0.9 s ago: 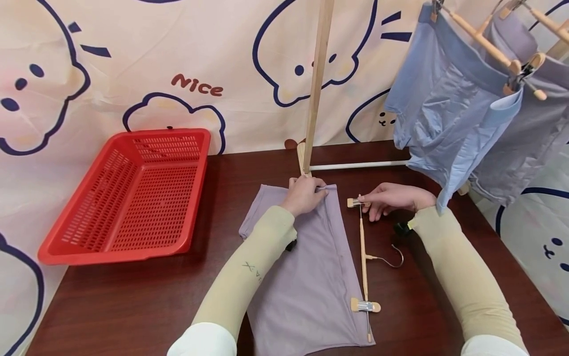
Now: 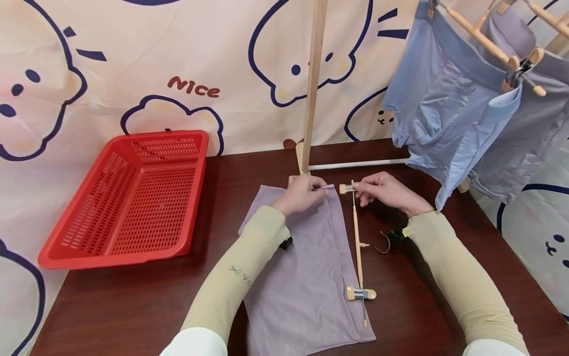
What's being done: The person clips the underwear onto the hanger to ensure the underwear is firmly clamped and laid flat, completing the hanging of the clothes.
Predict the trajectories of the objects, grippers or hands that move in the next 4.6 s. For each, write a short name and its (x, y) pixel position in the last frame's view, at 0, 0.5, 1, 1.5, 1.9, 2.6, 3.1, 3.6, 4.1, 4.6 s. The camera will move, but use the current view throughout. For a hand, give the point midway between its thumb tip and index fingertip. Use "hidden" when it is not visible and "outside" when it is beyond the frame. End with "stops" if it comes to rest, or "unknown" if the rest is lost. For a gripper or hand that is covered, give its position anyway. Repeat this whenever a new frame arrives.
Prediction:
lilac underwear: (304, 269) (304, 268) (304, 268) (304, 267) (303, 264) (300, 252) (297, 249) stops
wooden clip hanger: (357, 245) (354, 246) (352, 247) (352, 246) (353, 242) (348, 229) (344, 224) stops
left hand: (322, 192) (321, 187) (324, 182) (322, 180) (293, 192) (254, 181) (252, 177) (265, 180) (296, 205) (326, 264)
right hand: (350, 191) (346, 192) (343, 192) (340, 190) (343, 188) (336, 183) (331, 180) (339, 179) (351, 211) (356, 251)

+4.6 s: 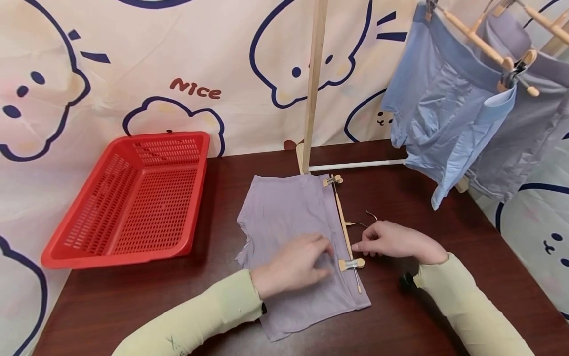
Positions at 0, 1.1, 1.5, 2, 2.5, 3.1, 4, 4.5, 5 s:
left hand: (326, 264) (353, 299) (351, 293) (339, 290) (340, 289) (341, 282) (352, 282) (356, 286) (340, 267)
right hand: (356, 250) (361, 256) (370, 264) (368, 252) (366, 252) (368, 251) (360, 249) (353, 246) (352, 250)

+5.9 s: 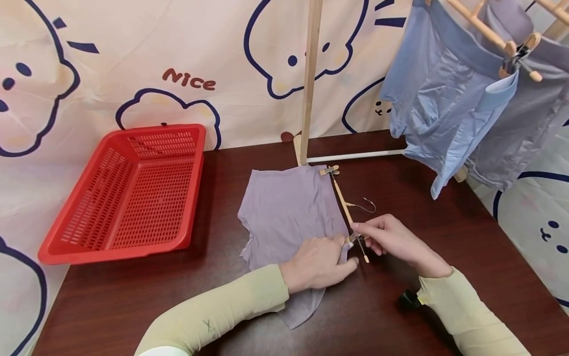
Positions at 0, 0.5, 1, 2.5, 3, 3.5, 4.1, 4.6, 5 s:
lilac underwear: (294, 235) (294, 235) (296, 231) (299, 230) (302, 232) (307, 237) stops
left hand: (339, 256) (340, 250) (339, 244) (343, 240) (356, 256) (333, 227) (316, 187) (310, 159) (305, 128)
right hand: (353, 236) (356, 234) (357, 234) (353, 229) (340, 214) (339, 210) (338, 210) (338, 207) (338, 205)

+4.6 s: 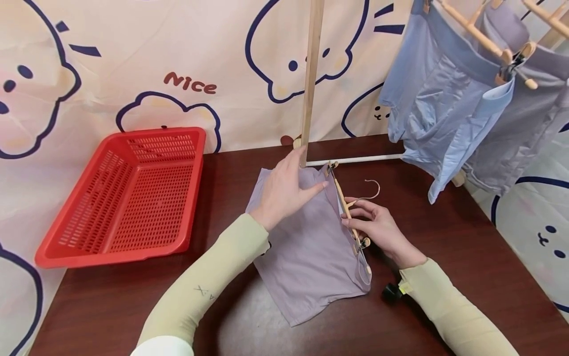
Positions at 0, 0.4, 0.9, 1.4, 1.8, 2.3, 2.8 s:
lilac underwear: (310, 243) (310, 243) (314, 241) (332, 226) (346, 202) (372, 166) hidden
wooden clip hanger: (347, 210) (347, 208) (349, 203) (359, 180) (366, 155) (387, 104) hidden
left hand: (310, 163) (305, 132) (308, 101) stops
right hand: (337, 211) (337, 209) (340, 202) (354, 176) (360, 148) (380, 101) unknown

